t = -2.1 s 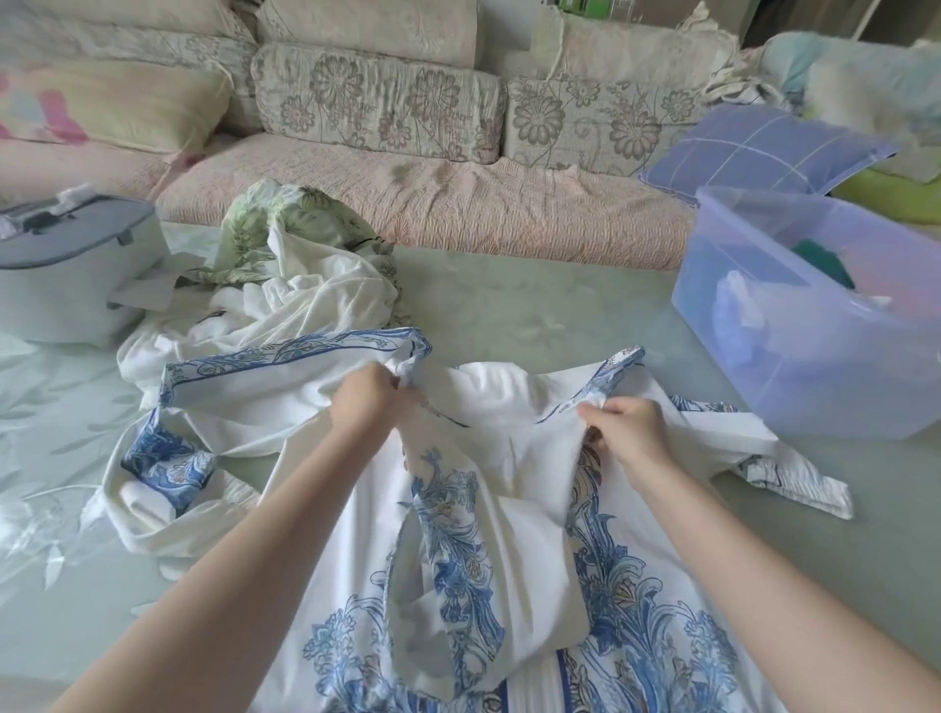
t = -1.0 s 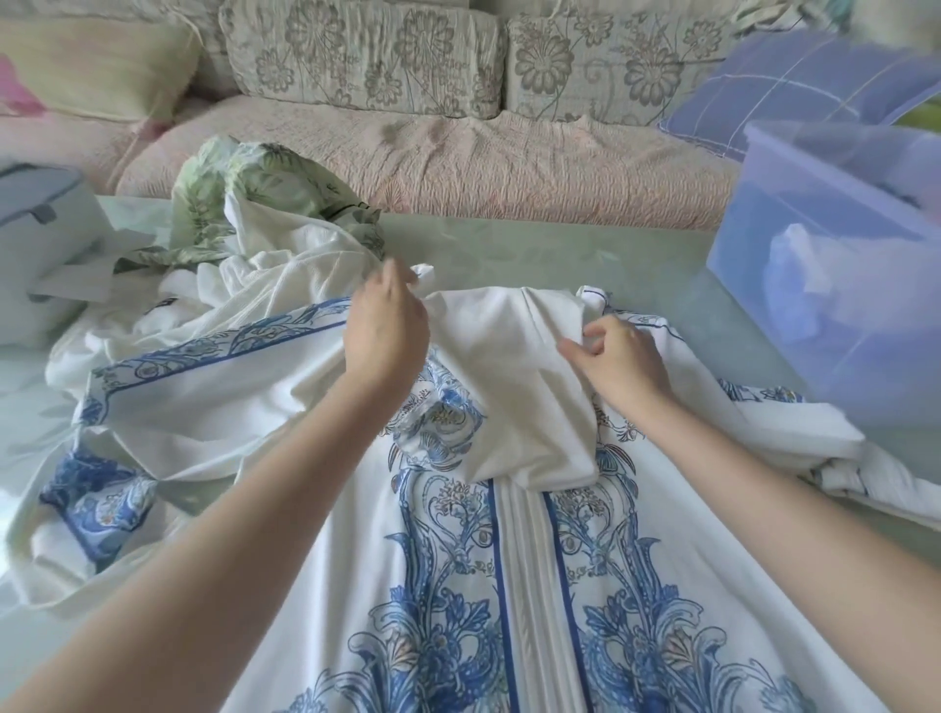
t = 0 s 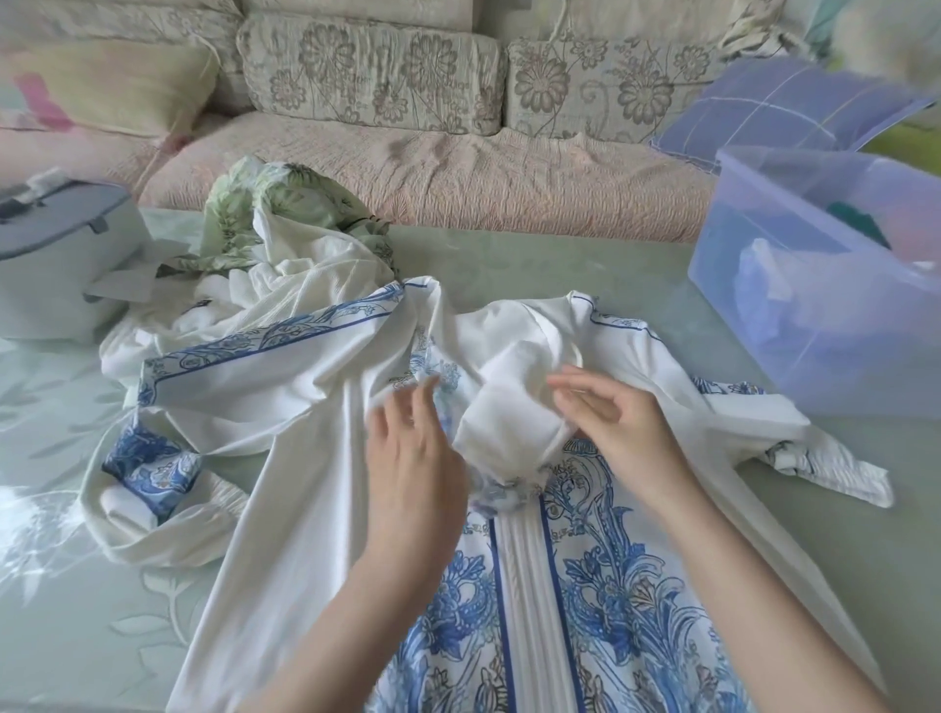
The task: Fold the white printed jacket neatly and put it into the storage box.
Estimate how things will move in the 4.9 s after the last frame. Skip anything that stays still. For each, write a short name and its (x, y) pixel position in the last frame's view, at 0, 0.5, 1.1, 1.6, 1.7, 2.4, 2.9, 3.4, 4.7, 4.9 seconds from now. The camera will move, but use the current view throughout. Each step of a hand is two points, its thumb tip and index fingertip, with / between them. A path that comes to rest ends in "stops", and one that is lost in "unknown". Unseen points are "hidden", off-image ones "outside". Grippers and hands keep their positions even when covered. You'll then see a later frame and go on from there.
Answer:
white hooded jacket with blue print: (512, 492) (515, 492) (511, 493) (513, 492) (512, 492) (510, 476) (507, 480) stops
left hand: (431, 457)/(432, 395) (470, 398)/(453, 404) (500, 375)/(486, 388) (454, 422)/(419, 419) (434, 391)/(422, 414) (409, 317)/(414, 325) (436, 273)/(405, 257) (400, 281)/(413, 267) (417, 390)/(442, 384) (488, 426)/(521, 394)
right hand: (553, 395)/(541, 380) (555, 458)/(553, 455) (552, 409)/(544, 402) (600, 464)/(593, 448) (604, 434)/(613, 431) (539, 471)/(559, 461) (595, 310)/(601, 337) (549, 303)/(548, 286) (471, 525)/(467, 436) (494, 478)/(493, 405)

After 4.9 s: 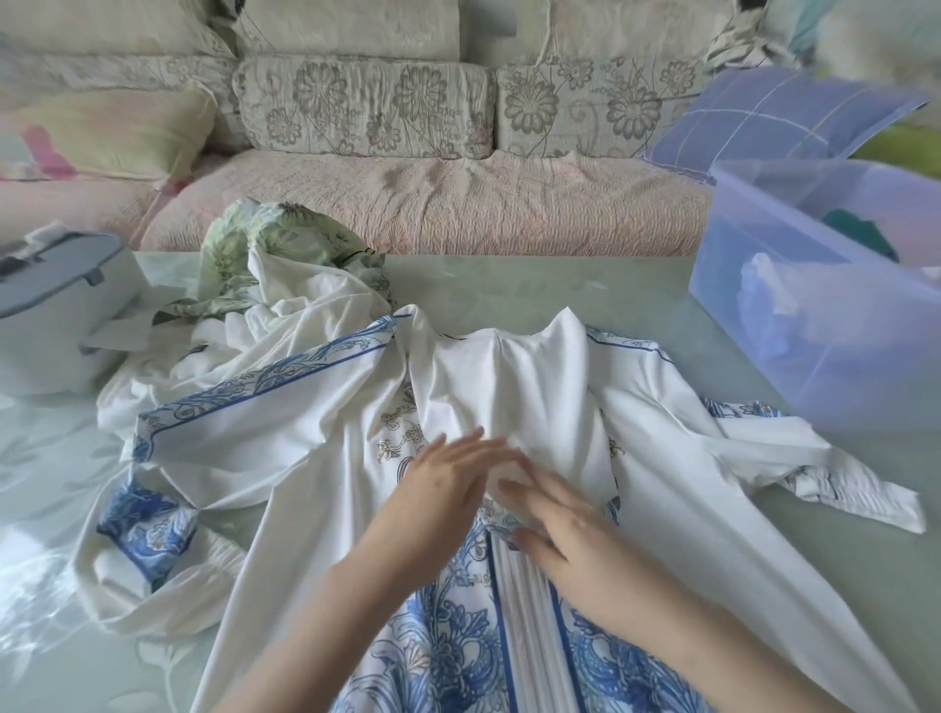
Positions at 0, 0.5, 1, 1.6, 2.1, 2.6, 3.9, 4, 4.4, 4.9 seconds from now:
white hooded jacket with blue print: (507, 522) (512, 528) (511, 538) (504, 517) (506, 511) (504, 507) (518, 553) (519, 550) (517, 530) (541, 517)
left hand: (490, 467)/(523, 431) (448, 508)/(484, 501) (555, 453)/(546, 427) (438, 370)/(427, 350) (499, 354)/(488, 327) (505, 382)/(499, 336) (633, 512)/(625, 455) (633, 540)/(622, 480) (604, 471)/(587, 408) (589, 467)/(561, 413)
right hand: (499, 524)/(495, 445) (550, 535)/(520, 498) (652, 436)/(643, 436) (604, 396)/(610, 413) (550, 354)/(548, 326) (521, 369)/(528, 334) (793, 426)/(807, 471) (770, 420)/(816, 440) (702, 369)/(707, 378) (685, 360)/(707, 362)

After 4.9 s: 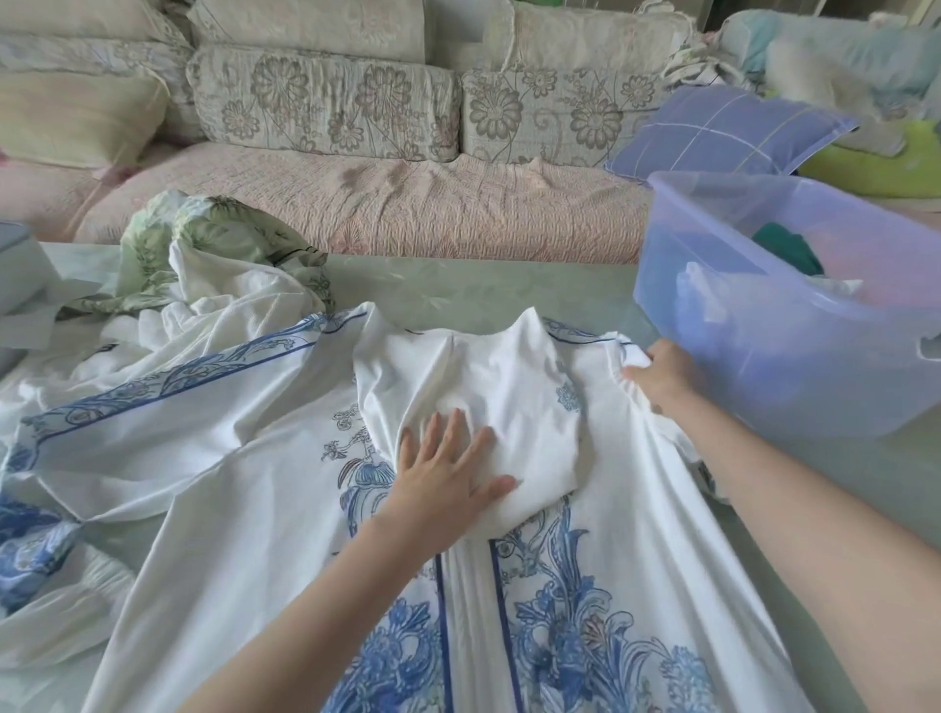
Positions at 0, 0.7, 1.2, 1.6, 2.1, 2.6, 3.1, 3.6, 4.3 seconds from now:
white hooded jacket with blue print: (463, 526) (462, 540) (461, 559) (461, 542) (462, 539) (463, 538) (461, 538) (462, 525) (463, 525)
left hand: (512, 474)/(492, 419) (503, 487)/(497, 419) (515, 478)/(496, 420) (377, 433)/(393, 406) (464, 422)/(459, 391) (367, 371)/(380, 377) (333, 402)/(373, 398) (372, 410)/(362, 395) (364, 402)/(326, 407)
right hand: (621, 367)/(643, 369) (677, 456)/(699, 441) (664, 291)/(640, 281) (517, 353)/(498, 355) (558, 425)/(559, 395) (588, 448)/(588, 406) (612, 413)/(601, 410) (616, 415)/(628, 370) (592, 425)/(608, 376)

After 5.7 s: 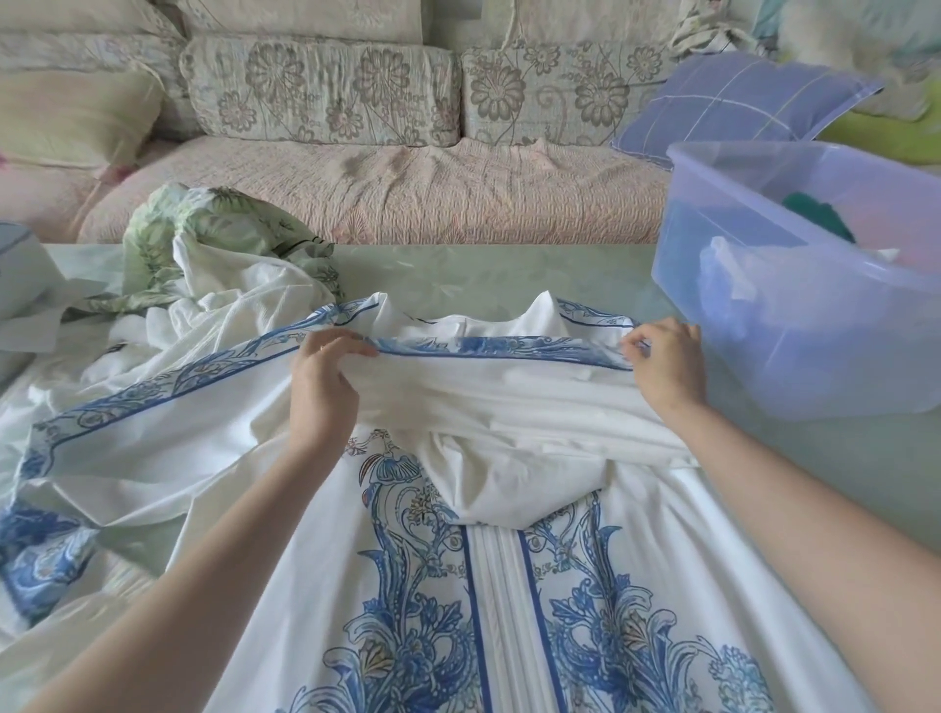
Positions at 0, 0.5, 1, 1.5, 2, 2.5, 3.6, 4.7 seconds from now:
white hooded jacket with blue print: (488, 512) (487, 514) (493, 517) (492, 524) (494, 525) (491, 521) (454, 526) (437, 533)
left hand: (324, 385)/(368, 349) (425, 408)/(407, 367) (429, 421)/(409, 377) (386, 477)/(390, 446) (369, 455)/(363, 450) (365, 456)/(369, 405) (89, 537)/(57, 492) (89, 482)/(97, 442)
right hand: (630, 347)/(629, 346) (607, 404)/(629, 365) (622, 411)/(638, 369) (601, 443)/(587, 419) (599, 450)/(602, 449) (545, 424)/(538, 399) (192, 495)/(179, 464) (362, 352)/(373, 363)

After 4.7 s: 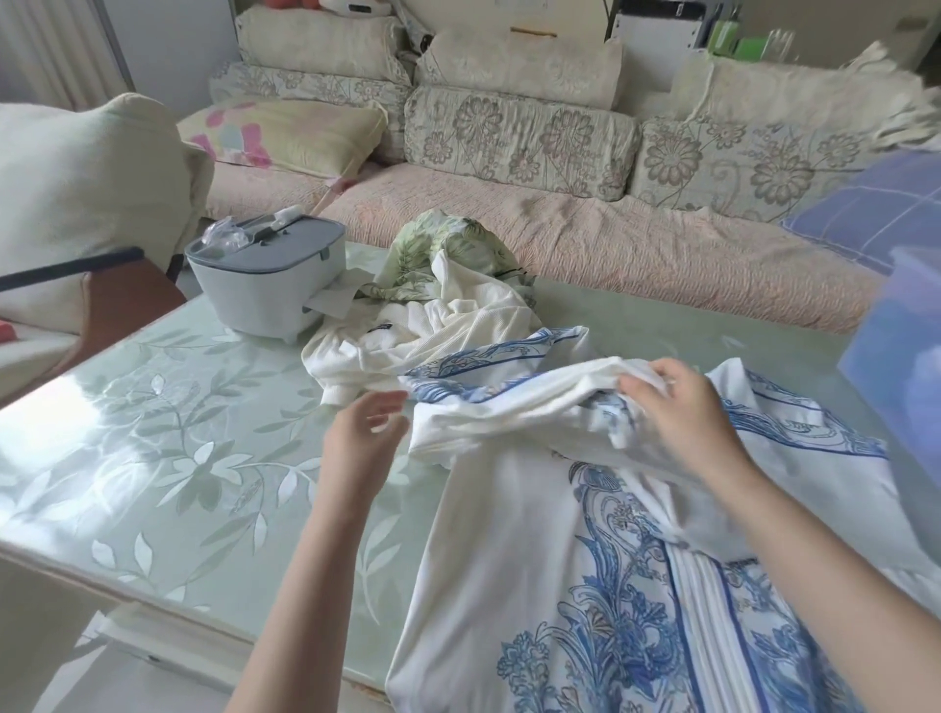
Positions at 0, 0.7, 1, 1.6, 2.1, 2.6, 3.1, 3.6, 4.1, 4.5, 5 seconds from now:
white hooded jacket with blue print: (669, 537) (681, 543) (683, 543) (681, 539) (688, 542) (672, 525) (675, 522) (678, 529) stops
left hand: (402, 420)/(410, 393) (486, 454)/(477, 408) (490, 456)/(497, 391) (532, 448)/(521, 407) (533, 454)/(489, 407) (525, 455)/(535, 402) (505, 450)/(495, 404) (486, 429)/(487, 399) (533, 358)/(569, 341) (532, 344)/(523, 338) (495, 336)/(489, 330)
right hand: (618, 376)/(625, 386) (650, 462)/(671, 458) (717, 426)/(722, 424) (647, 424)/(655, 432) (615, 389)/(611, 386) (503, 343)/(532, 355) (537, 329)/(522, 312) (564, 373)/(563, 374) (673, 415)/(681, 404) (697, 422)/(711, 407) (712, 434)/(729, 441)

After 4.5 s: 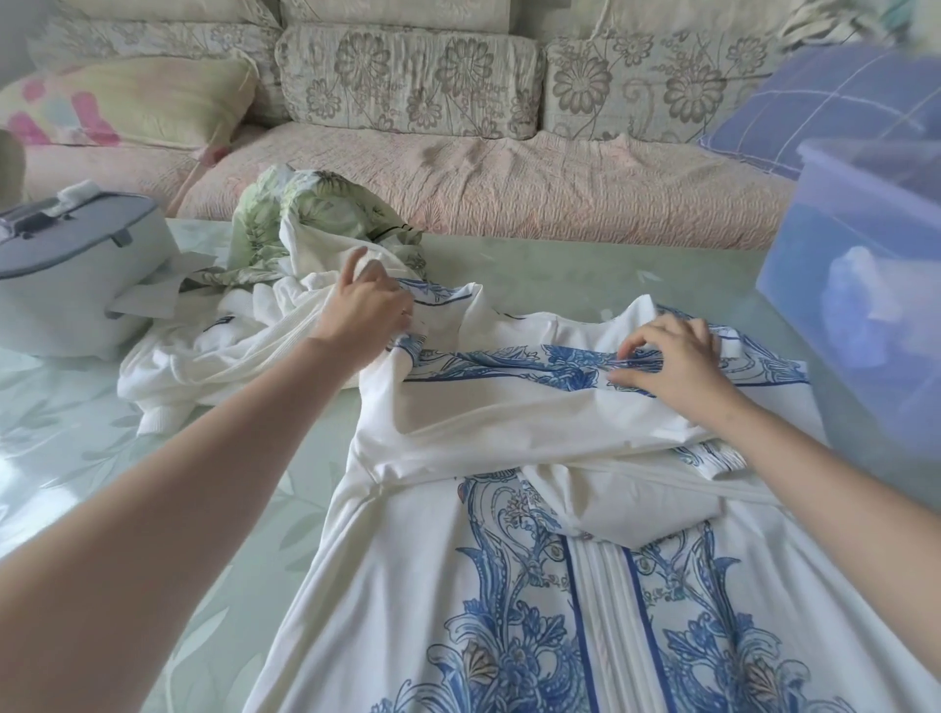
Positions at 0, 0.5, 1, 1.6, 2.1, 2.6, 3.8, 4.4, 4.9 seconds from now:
white hooded jacket with blue print: (591, 507) (590, 511) (588, 514) (591, 515) (589, 512) (584, 520) (582, 525) (582, 533) (582, 533)
left hand: (409, 315)/(399, 309) (362, 312)/(352, 306) (356, 317)/(351, 302) (395, 330)/(387, 315) (385, 318)/(391, 309) (537, 436)/(520, 376) (643, 460)/(624, 401) (602, 437)/(592, 382) (480, 434)/(462, 368)
right hand: (605, 376)/(619, 357) (617, 390)/(637, 395) (634, 396)/(635, 380) (590, 389)/(611, 389) (636, 360)/(646, 355) (620, 413)/(607, 387) (772, 391)/(762, 373) (687, 413)/(699, 369) (671, 445)/(678, 388)

